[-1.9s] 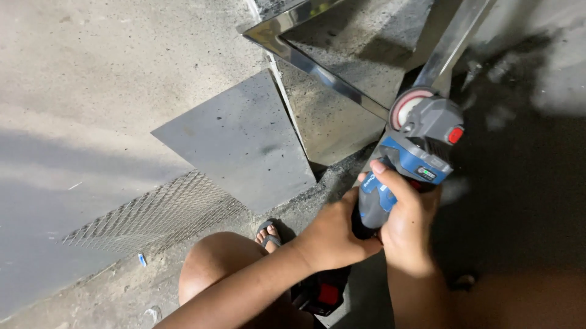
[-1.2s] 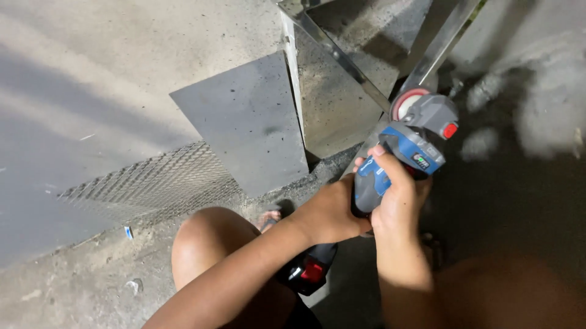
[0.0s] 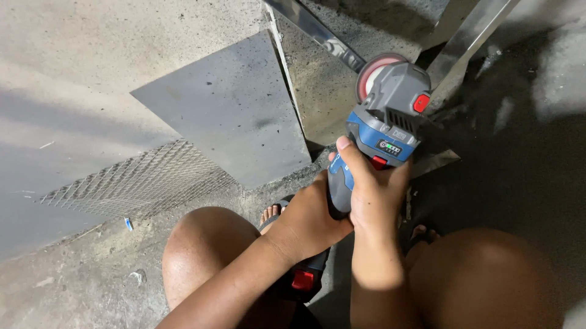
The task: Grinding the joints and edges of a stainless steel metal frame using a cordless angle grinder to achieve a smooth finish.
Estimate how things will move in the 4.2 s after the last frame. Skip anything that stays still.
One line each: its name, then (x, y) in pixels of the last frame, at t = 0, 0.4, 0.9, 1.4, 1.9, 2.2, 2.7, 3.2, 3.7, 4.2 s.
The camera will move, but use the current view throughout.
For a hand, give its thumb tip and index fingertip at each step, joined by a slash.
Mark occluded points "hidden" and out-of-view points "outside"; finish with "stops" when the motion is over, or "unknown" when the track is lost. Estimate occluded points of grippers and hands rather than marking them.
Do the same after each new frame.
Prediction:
blue and gray cordless angle grinder: (363, 159) (365, 161) (365, 158) (368, 162) (364, 154) (369, 160) (363, 154) (378, 162) (382, 156) (367, 159)
left hand: (358, 219)/(333, 178) (358, 219)/(330, 179) (357, 217)/(329, 176) (355, 217)/(331, 179) (356, 212)/(331, 174) (352, 218)/(330, 177) (357, 209)/(330, 167) (360, 220)/(340, 177) (365, 221)/(346, 180) (356, 222)/(343, 184)
right hand: (344, 134)/(373, 127) (337, 140)/(370, 129) (338, 134)/(364, 127) (346, 136)/(378, 130) (331, 133)/(355, 123) (347, 137)/(372, 132) (330, 130)/(363, 117) (354, 134)/(381, 132) (355, 128)/(386, 126) (345, 153)/(361, 126)

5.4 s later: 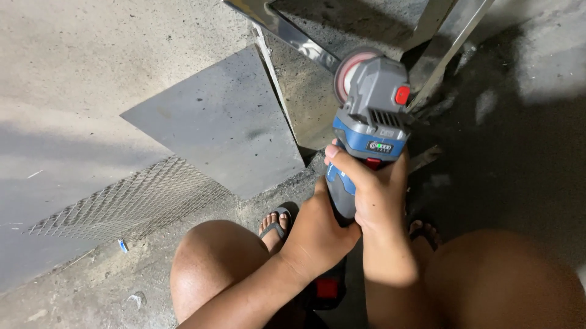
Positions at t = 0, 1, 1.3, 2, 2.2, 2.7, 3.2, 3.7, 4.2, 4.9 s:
blue and gray cordless angle grinder: (358, 161) (361, 164) (356, 160) (354, 161) (355, 161) (348, 160) (353, 158) (353, 157) (335, 150) (338, 155)
left hand: (355, 223)/(337, 187) (354, 231)/(337, 194) (356, 225)/(338, 187) (352, 229)/(335, 188) (361, 224)/(334, 191) (359, 223)/(328, 184) (353, 229)/(332, 191) (353, 228)/(334, 191) (349, 215)/(325, 180) (353, 219)/(329, 189)
right hand: (335, 155)/(350, 130) (342, 155)/(354, 136) (332, 154)/(346, 127) (330, 157)/(341, 134) (322, 150)/(341, 145) (308, 150)/(327, 141) (328, 155)/(340, 129) (326, 154)/(338, 131) (284, 138)/(313, 120) (298, 145)/(324, 133)

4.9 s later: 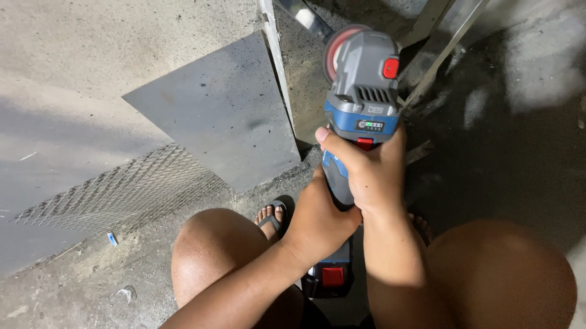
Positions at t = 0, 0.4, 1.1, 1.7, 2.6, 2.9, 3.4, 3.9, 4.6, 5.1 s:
blue and gray cordless angle grinder: (353, 140) (338, 126) (342, 124) (369, 138) (361, 143) (347, 127) (362, 142) (377, 144) (379, 141) (383, 139)
left hand: (364, 201)/(338, 175) (353, 190)/(337, 155) (355, 188)/(335, 150) (374, 201)/(345, 170) (368, 202)/(341, 171) (363, 184)/(336, 157) (370, 201)/(341, 174) (383, 201)/(357, 175) (374, 198)/(352, 171) (386, 196)/(355, 164)
right hand: (318, 127)/(342, 117) (308, 122)/(330, 81) (311, 120)/(325, 91) (339, 126)/(360, 118) (327, 127)/(355, 120) (307, 115)/(335, 91) (333, 132)/(352, 122) (353, 131)/(372, 123) (359, 124)/(382, 119) (361, 121)/(385, 115)

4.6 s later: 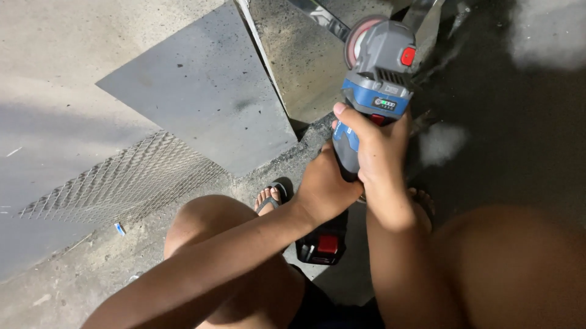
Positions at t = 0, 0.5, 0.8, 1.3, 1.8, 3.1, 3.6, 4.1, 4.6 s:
blue and gray cordless angle grinder: (363, 118) (367, 115) (368, 110) (374, 112) (368, 111) (360, 119) (375, 125) (371, 130) (378, 119)
left hand: (363, 181)/(339, 153) (375, 178)/(342, 145) (374, 176)/(337, 145) (366, 183)/(336, 146) (369, 184)/(333, 150) (366, 193)/(329, 154) (371, 187)/(341, 158) (369, 192)/(342, 161) (376, 186)/(347, 156)
right hand: (337, 101)/(364, 93) (338, 97)/(366, 87) (332, 99)/(357, 83) (341, 93)/(372, 87) (330, 102)/(357, 86) (326, 112)/(349, 100) (356, 103)/(367, 106) (353, 105)/(375, 109) (353, 100)/(375, 96)

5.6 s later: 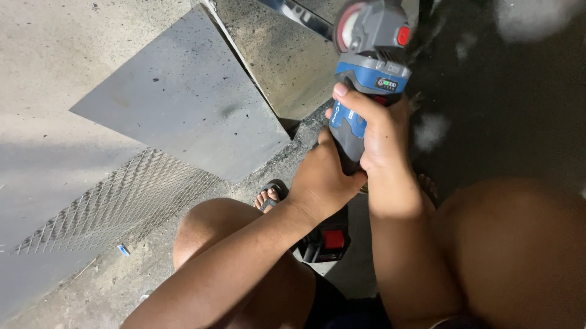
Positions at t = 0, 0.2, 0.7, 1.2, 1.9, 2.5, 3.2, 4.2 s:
blue and gray cordless angle grinder: (362, 102) (364, 103) (353, 98) (363, 109) (389, 116) (390, 117) stops
left hand: (365, 173)/(330, 139) (365, 176)/(331, 140) (358, 171)/(323, 135) (364, 176)/(329, 141) (384, 165)/(353, 149) (383, 158)/(354, 148) (375, 161)/(352, 147) (380, 159)/(354, 148)
right hand: (335, 85)/(350, 82) (337, 89)/(350, 88) (317, 86)/(340, 72) (339, 100)/(350, 91) (376, 97)/(383, 102) (379, 96)/(381, 100) (376, 98)/(389, 100) (380, 103)/(386, 105)

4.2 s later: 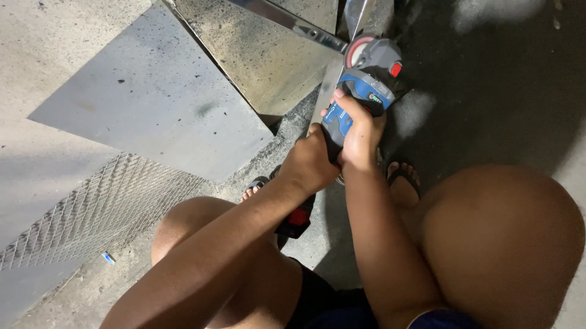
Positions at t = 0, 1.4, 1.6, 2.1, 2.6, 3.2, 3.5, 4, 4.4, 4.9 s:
blue and gray cordless angle grinder: (350, 111) (349, 112) (350, 112) (349, 111) (347, 113) (347, 112) (350, 112) (366, 100) (393, 115) (375, 123)
left hand: (344, 152)/(319, 141) (345, 147)/(318, 140) (343, 151)/(319, 141) (346, 150)/(319, 140) (346, 156)/(321, 139) (343, 157)/(322, 139) (344, 161)/(322, 139) (358, 165)/(330, 129) (398, 177)/(374, 144) (385, 168)/(355, 148)
right hand: (337, 91)/(346, 94) (336, 92)/(345, 95) (336, 92)/(347, 94) (333, 91)/(344, 94) (327, 93)/(347, 94) (324, 95)/(344, 92) (336, 89)/(341, 93) (345, 79)/(362, 77) (360, 103)/(396, 80) (343, 104)/(391, 93)

